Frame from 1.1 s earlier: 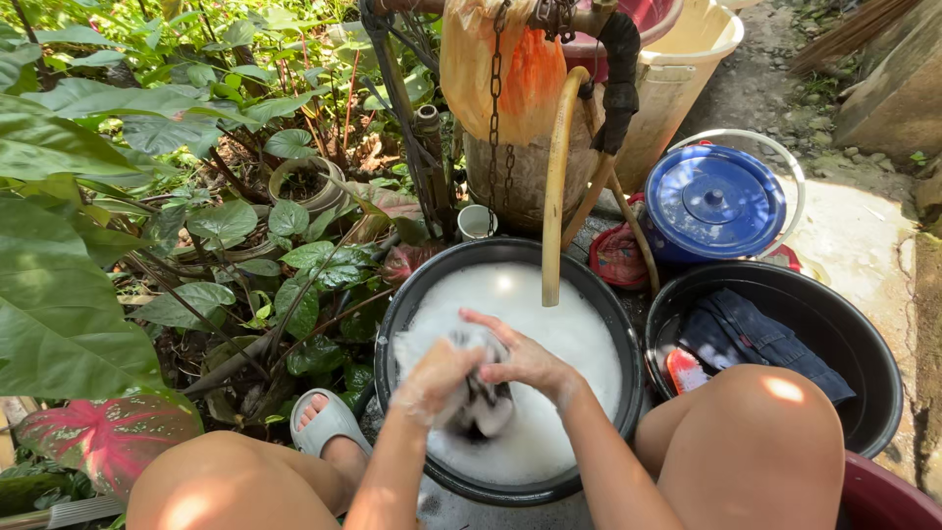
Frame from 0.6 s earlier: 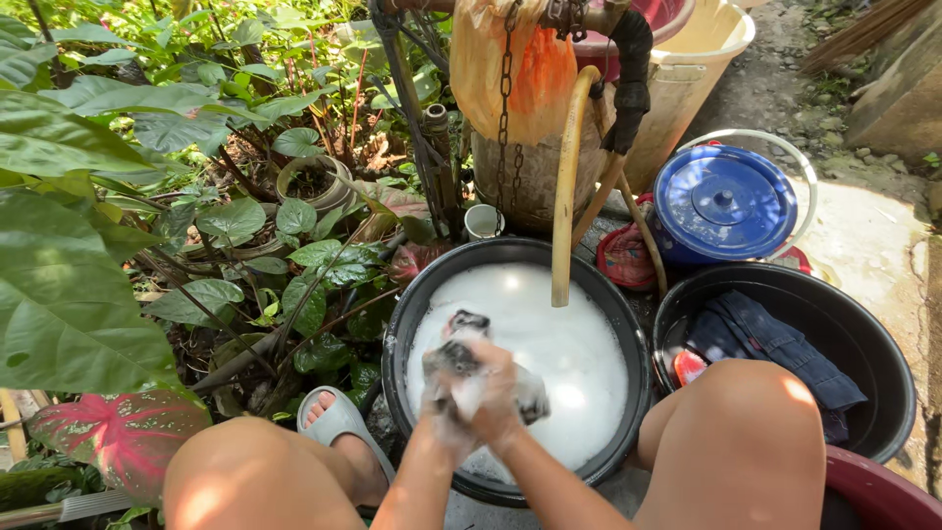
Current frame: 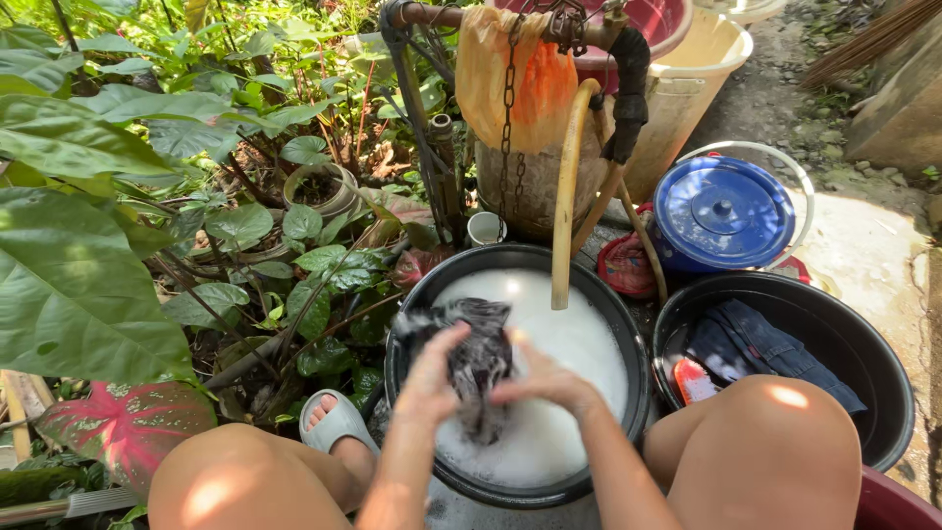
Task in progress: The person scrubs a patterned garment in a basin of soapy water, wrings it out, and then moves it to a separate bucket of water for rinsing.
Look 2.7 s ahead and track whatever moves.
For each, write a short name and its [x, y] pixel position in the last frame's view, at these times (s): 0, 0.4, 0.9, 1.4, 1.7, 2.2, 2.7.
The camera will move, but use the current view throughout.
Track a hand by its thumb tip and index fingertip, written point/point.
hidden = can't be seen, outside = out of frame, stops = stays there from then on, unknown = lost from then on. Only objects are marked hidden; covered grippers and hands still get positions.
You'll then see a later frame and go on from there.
dark patterned garment: [471, 361] [477, 357] [497, 364] [466, 373] [474, 342] [495, 343] [496, 384]
left hand: [458, 323]/[478, 325] [433, 315]/[459, 318] [477, 325]/[484, 333] [455, 350]/[448, 362] [453, 308]/[458, 304] [498, 338]/[509, 347] [505, 333]/[509, 338]
right hand: [500, 374]/[499, 335] [514, 333]/[491, 321] [508, 325]/[511, 339] [517, 358]/[516, 349] [483, 391]/[485, 354] [508, 336]/[509, 331] [498, 352]/[489, 318]

